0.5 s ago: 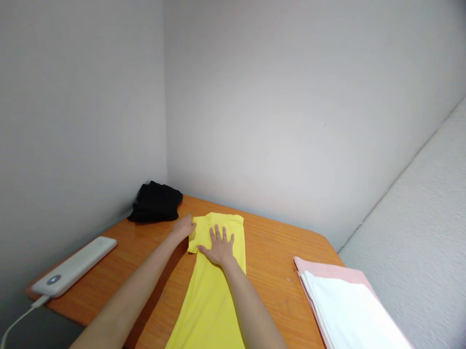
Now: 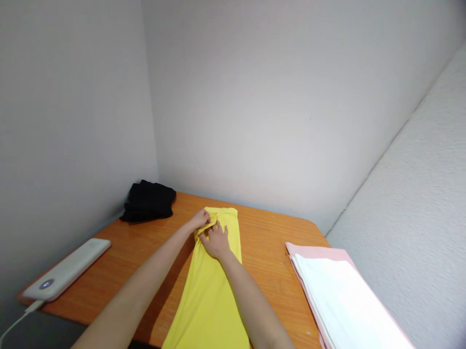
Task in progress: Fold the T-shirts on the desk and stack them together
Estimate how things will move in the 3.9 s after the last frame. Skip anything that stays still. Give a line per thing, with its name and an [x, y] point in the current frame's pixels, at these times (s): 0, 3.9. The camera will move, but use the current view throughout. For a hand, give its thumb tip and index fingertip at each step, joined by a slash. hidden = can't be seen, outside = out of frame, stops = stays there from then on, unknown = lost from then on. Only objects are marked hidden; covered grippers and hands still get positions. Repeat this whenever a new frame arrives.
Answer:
yellow T-shirt: [211, 283] [235, 320]
left hand: [214, 215]/[213, 215] [217, 291]/[217, 280]
right hand: [200, 235]/[205, 226] [271, 332]/[267, 301]

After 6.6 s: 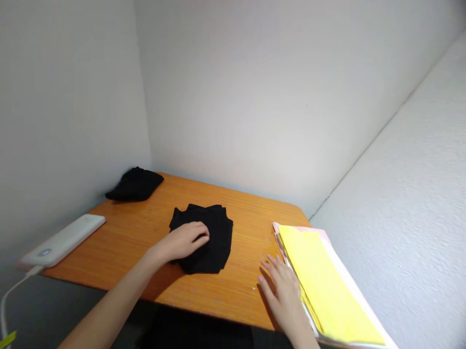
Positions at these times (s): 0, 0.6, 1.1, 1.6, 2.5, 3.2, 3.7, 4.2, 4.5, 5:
black T-shirt with round white logo: [204, 238] [205, 250] [208, 269] [196, 297] [213, 262] [206, 261] [164, 257] [155, 257] [181, 251] [197, 257]
left hand: [207, 240]/[208, 241] [215, 265]/[209, 274] unknown
right hand: [264, 279]/[262, 266] [225, 268]/[229, 268] [329, 262]/[316, 253] [345, 181]/[339, 173] [259, 212]/[260, 207] [268, 210]/[270, 213] [227, 175]/[228, 176] [181, 190]/[185, 188] [203, 210]/[209, 202] [192, 221]/[204, 206]

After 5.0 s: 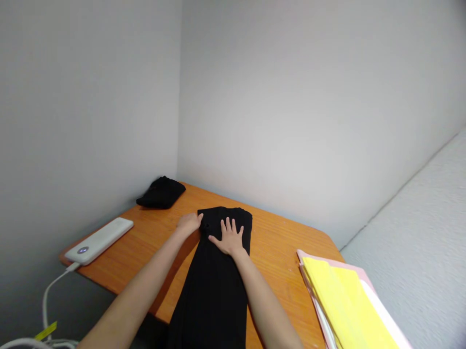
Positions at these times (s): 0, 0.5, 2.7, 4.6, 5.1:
black T-shirt with round white logo: [217, 279] [222, 268] [224, 309] [401, 312] [354, 292]

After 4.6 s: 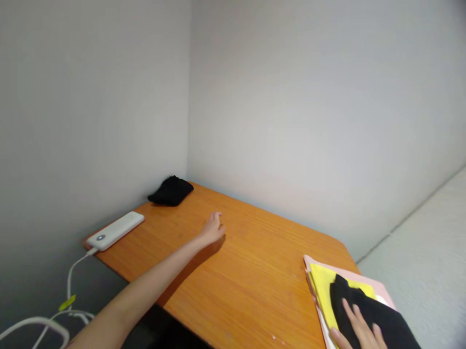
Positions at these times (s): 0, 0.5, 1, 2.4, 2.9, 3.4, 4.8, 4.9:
black T-shirt with round white logo: [373, 316] [363, 346] stops
black WE11DONE heart T-shirt: [171, 191] [169, 192] [205, 236] hidden [230, 275] [222, 283] [211, 292] [208, 292]
left hand: [223, 228]/[223, 216] [180, 206]/[178, 200] [187, 238]/[193, 241] unknown

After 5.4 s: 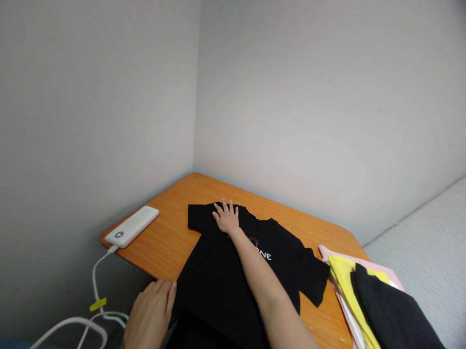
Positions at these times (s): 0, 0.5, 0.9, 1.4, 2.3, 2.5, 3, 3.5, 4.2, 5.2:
black WE11DONE heart T-shirt: [237, 278] [250, 281] [244, 274] [238, 273] [218, 266] [218, 267] [218, 266] [221, 260] [226, 261] [231, 299]
left hand: [177, 284]/[177, 293] [228, 304]/[224, 297] outside [280, 317]/[272, 313] [184, 295]/[181, 299] [184, 297]/[183, 300] [190, 220]/[182, 231] [197, 208]/[194, 206] [229, 232]/[233, 227] [188, 324]/[210, 318]
right hand: [214, 213]/[216, 205] [244, 212]/[249, 203] [298, 235]/[301, 242] [291, 211]/[290, 209] [227, 218]/[226, 204] [214, 211]/[214, 200] [219, 224]/[220, 214] [196, 261]/[214, 234] [193, 279]/[209, 246] outside/[254, 347]

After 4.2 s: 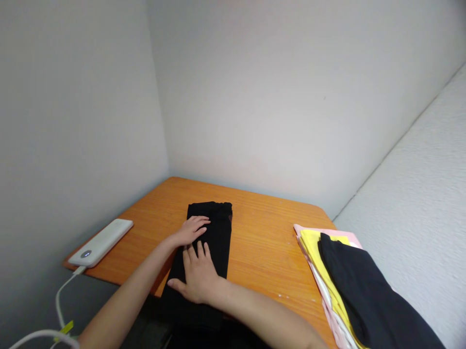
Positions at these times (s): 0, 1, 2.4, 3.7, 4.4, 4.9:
yellow T-shirt: [317, 264] [317, 264] [317, 264] [317, 264] [221, 191] [170, 151]
black T-shirt with round white logo: [368, 296] [368, 296] [368, 296] hidden hidden [164, 144]
black WE11DONE heart T-shirt: [204, 257] [209, 291] [329, 271] [338, 257] [218, 171] [167, 134]
stack of folded pink and white T-shirts: [324, 296] [324, 296] [324, 296] [324, 296] [228, 202] [189, 165]
left hand: [206, 229]/[211, 223] [166, 324]/[188, 313] [323, 272]/[307, 254] [184, 259]/[184, 251] [178, 265]/[180, 254] [178, 265]/[181, 254]
right hand: [168, 280]/[185, 246] [245, 324]/[229, 327] [388, 271]/[406, 285] unknown

